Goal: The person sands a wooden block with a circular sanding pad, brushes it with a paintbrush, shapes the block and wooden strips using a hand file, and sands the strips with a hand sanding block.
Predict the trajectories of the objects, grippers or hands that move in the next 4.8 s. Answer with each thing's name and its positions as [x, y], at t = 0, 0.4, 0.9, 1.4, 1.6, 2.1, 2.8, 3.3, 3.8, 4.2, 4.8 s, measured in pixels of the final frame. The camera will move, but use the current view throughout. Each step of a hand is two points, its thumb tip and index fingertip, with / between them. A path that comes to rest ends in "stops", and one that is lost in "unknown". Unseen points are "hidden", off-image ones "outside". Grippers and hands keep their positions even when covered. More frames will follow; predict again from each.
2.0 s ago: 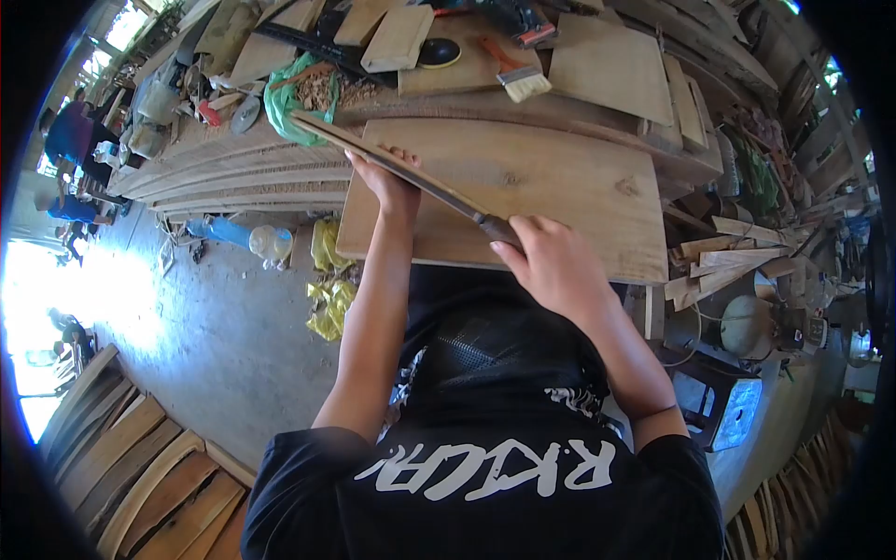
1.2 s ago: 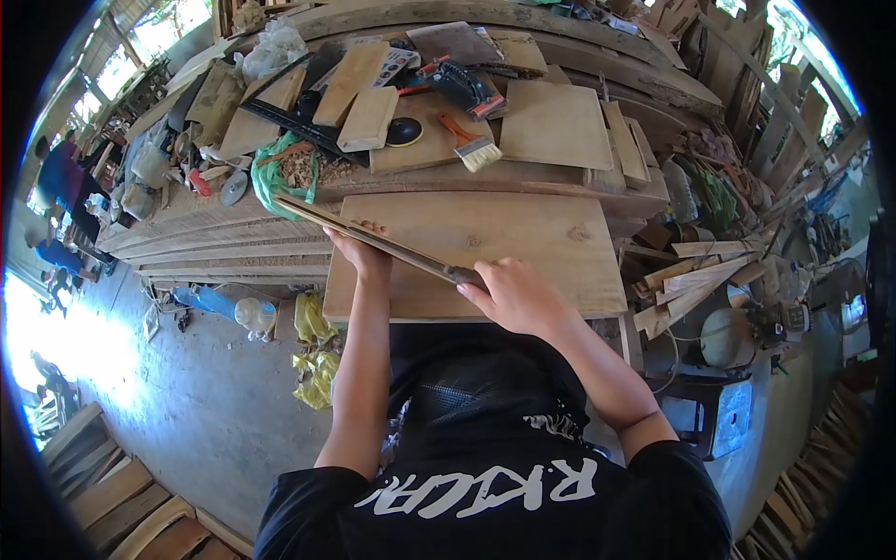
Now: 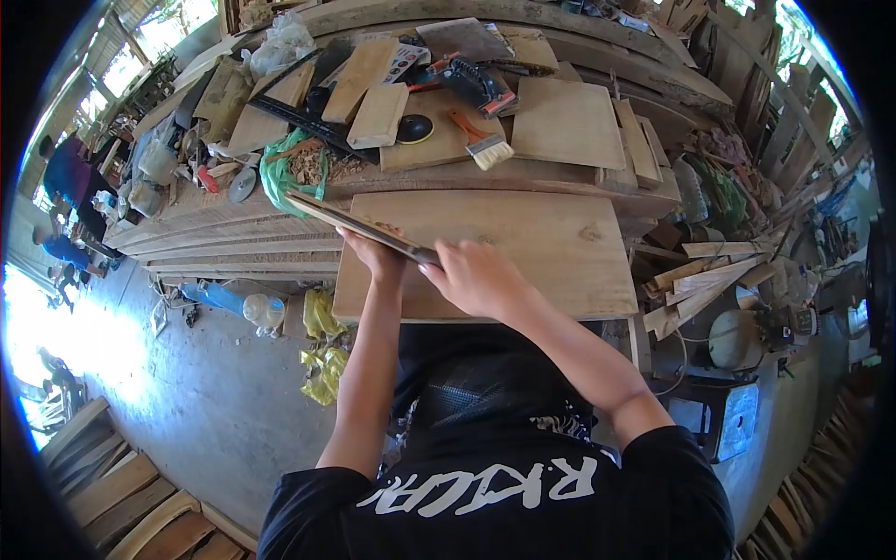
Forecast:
long grooved wooden strip: [384, 239] [393, 243] [386, 241] [355, 229] [376, 238] [390, 244] [392, 241] stops
hand file with dark wooden handle: [395, 242] [478, 285] [404, 248] [355, 225] [371, 233] [497, 291] [552, 300] [547, 301] [502, 274] [427, 229] [398, 214]
left hand: [332, 227]/[368, 222] [332, 230]/[365, 222] [334, 228]/[366, 225] [337, 228]/[359, 213] [334, 225]/[361, 217] [333, 227]/[366, 225] [333, 224]/[361, 219] [332, 227]/[362, 220] [335, 225]/[365, 219] [343, 222]/[361, 205] [346, 222]/[362, 206]
right hand: [426, 269]/[449, 259] [524, 318]/[541, 311] [440, 269]/[458, 258] [377, 244]/[396, 235] [396, 252]/[413, 246] [537, 317]/[545, 316] [594, 335]/[598, 315] [592, 333]/[600, 309] [552, 308]/[556, 283] [475, 259]/[476, 233] [442, 241]/[441, 213]

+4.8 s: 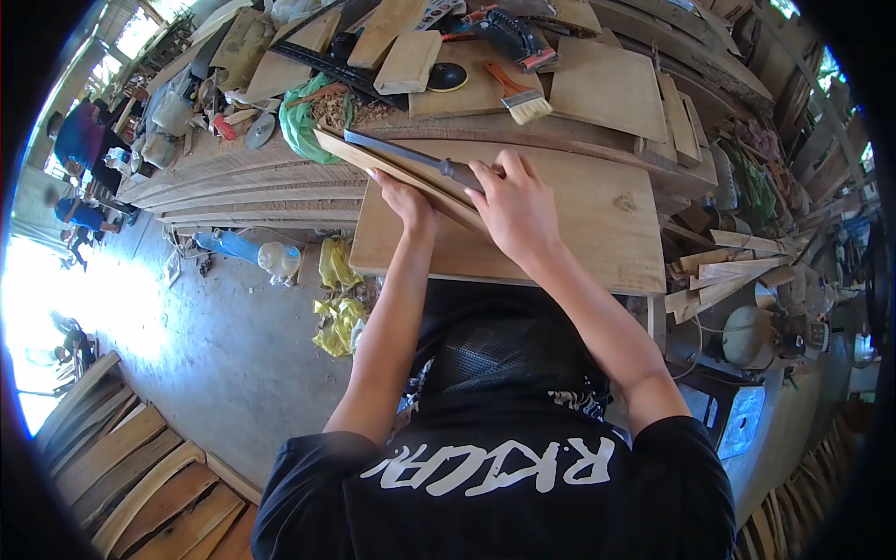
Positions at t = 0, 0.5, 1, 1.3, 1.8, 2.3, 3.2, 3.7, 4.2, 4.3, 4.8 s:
long grooved wooden strip: [423, 189] [430, 189] [498, 175] [510, 192] [543, 162] [529, 182] [626, 174] [621, 185] [621, 187] [621, 187] [630, 172]
hand file with dark wooden handle: [427, 161] [549, 236] [505, 138] [515, 123] [506, 130] [497, 167] [497, 252] [485, 292] [482, 294] [483, 295] [492, 297]
left hand: [369, 169]/[387, 153] [370, 163]/[388, 149] [442, 138]/[471, 134] [473, 141]/[487, 149] [515, 152]/[528, 147] [502, 169]/[517, 175] [492, 252]/[501, 275] [475, 301]/[487, 310] [474, 303]/[485, 309] [474, 304]/[485, 309] [482, 308]/[494, 314]
right hand: [473, 193]/[475, 164] [596, 274]/[602, 250] [544, 179]/[556, 165] [519, 175]/[538, 192] [516, 189]/[530, 178] [570, 190]/[548, 182] [641, 160]/[611, 158] [636, 169]/[607, 162] [640, 170]/[612, 183] [639, 171]/[612, 183] [642, 159]/[618, 166]

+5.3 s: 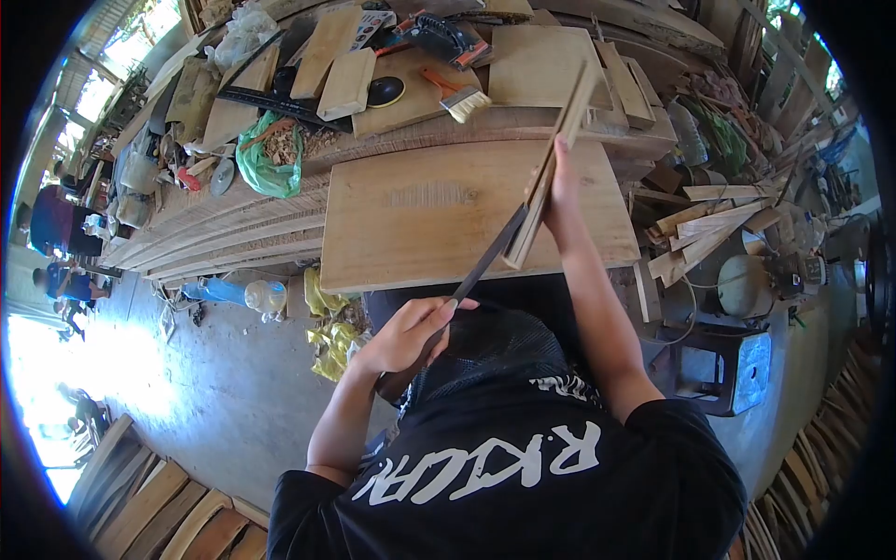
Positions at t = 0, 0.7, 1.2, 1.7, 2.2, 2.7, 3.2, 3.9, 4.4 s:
long grooved wooden strip: [549, 164] [481, 182] [488, 203] [517, 122] [450, 168] [491, 150] [484, 169] [500, 186] [480, 221]
hand file with dark wooden handle: [459, 294] [421, 204] [428, 199] [468, 272] [435, 236] [434, 231] [420, 227] [423, 222] [392, 191]
left hand: [450, 302]/[472, 306] [411, 194]/[450, 197] [420, 184]/[453, 190] [454, 275]/[491, 299] [422, 205]/[452, 230] [417, 229]/[453, 250] [402, 223]/[442, 242] [405, 215]/[446, 233] [375, 178]/[410, 190]
right hand: [560, 134]/[544, 154] [488, 170]/[483, 196] [488, 179]/[481, 207] [521, 108]/[504, 127] [471, 176]/[468, 187] [505, 145]/[503, 179] [508, 170]/[499, 182] [518, 189]/[507, 195] [486, 228]/[497, 243]

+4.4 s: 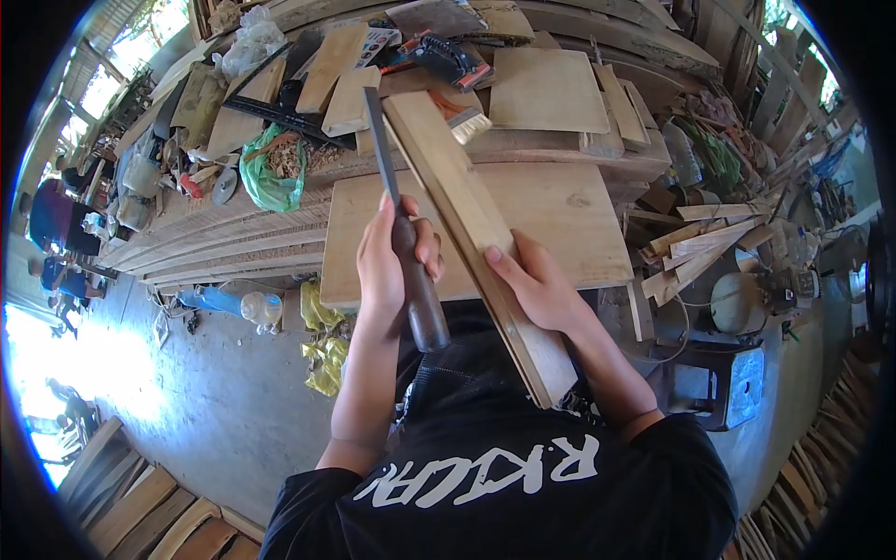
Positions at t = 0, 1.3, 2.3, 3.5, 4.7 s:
long grooved wooden strip: [480, 241] [492, 277] [522, 188] [523, 195] [535, 201]
hand file with dark wooden handle: [398, 210] [380, 220] [477, 277] [469, 230] [480, 237]
left hand: [382, 196]/[415, 210] [366, 202]/[397, 213] [483, 290]/[476, 257] [480, 236]/[472, 190] [490, 244]/[486, 199]
right hand: [486, 248]/[495, 262] [509, 298]/[522, 294] [520, 197]/[533, 180] [524, 219]/[539, 196] [548, 199]/[540, 183]

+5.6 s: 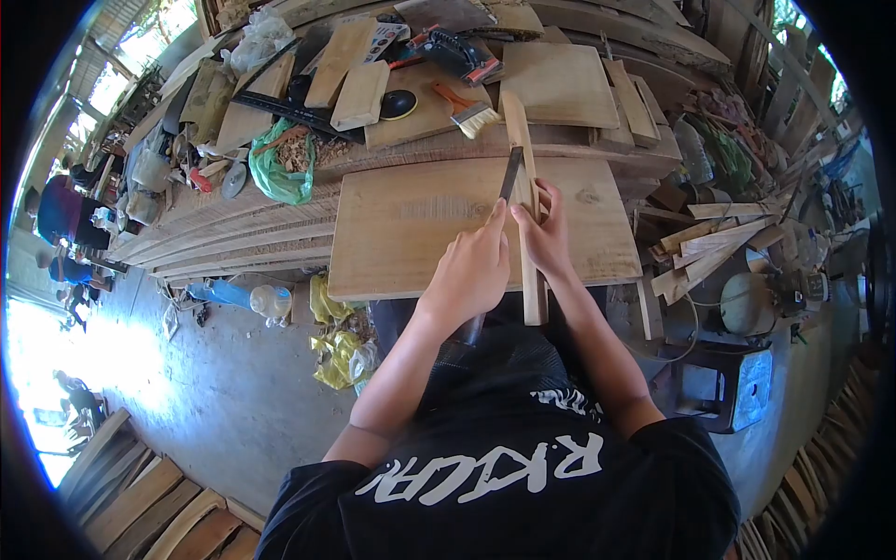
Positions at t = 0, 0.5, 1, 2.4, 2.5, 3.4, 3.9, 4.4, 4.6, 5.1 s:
long grooved wooden strip: [528, 204] [528, 203] [526, 203] [484, 231] [484, 231] [484, 231] [484, 231] [483, 234] [526, 229] [512, 240]
hand file with dark wooden handle: [498, 217] [493, 176] [483, 211] [375, 195] [373, 193] [384, 165] [417, 111] stops
orange-handled paintbrush: [468, 111] [468, 111] [468, 111] [439, 114] stops
black and orange hand sanding block: [458, 55] [458, 55] [458, 55] [458, 55] [458, 55] [496, 80] [560, 207] [521, 213] [470, 239] [575, 206]
left hand: [502, 238]/[498, 207] [500, 180]/[494, 156] [485, 218]/[488, 183] [381, 213]/[374, 181] [383, 213]/[373, 180] [393, 204]/[375, 173] [421, 131]/[418, 106] [450, 269]/[425, 228] [467, 288]/[445, 251] [468, 288]/[443, 254]
right hand: [515, 205]/[535, 182] [513, 208]/[532, 185] [511, 214]/[534, 188] [442, 117]/[442, 100] [444, 94]/[445, 76] [523, 79]/[515, 47] [576, 195]/[581, 163] [529, 209]/[531, 181] [467, 223]/[467, 193] [577, 184]/[582, 157]

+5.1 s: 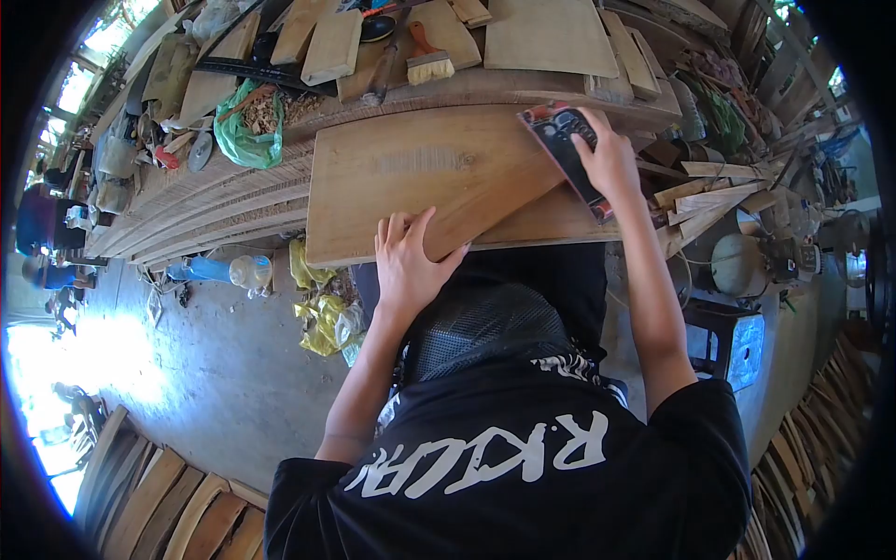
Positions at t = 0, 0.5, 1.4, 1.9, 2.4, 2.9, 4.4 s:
long grooved wooden strip: [507, 193] [507, 192] [509, 192] [507, 192] [526, 177] [501, 194] [536, 188]
black and orange hand sanding block: [574, 157] [567, 162] [575, 152] [576, 156] [496, 197] [558, 162] [507, 184]
right hand: [575, 134]/[580, 106] [567, 137]/[569, 117] [560, 123]/[586, 132] [559, 127]/[583, 134] [479, 181]/[505, 169] [545, 137]/[571, 132] [485, 167]/[509, 159]

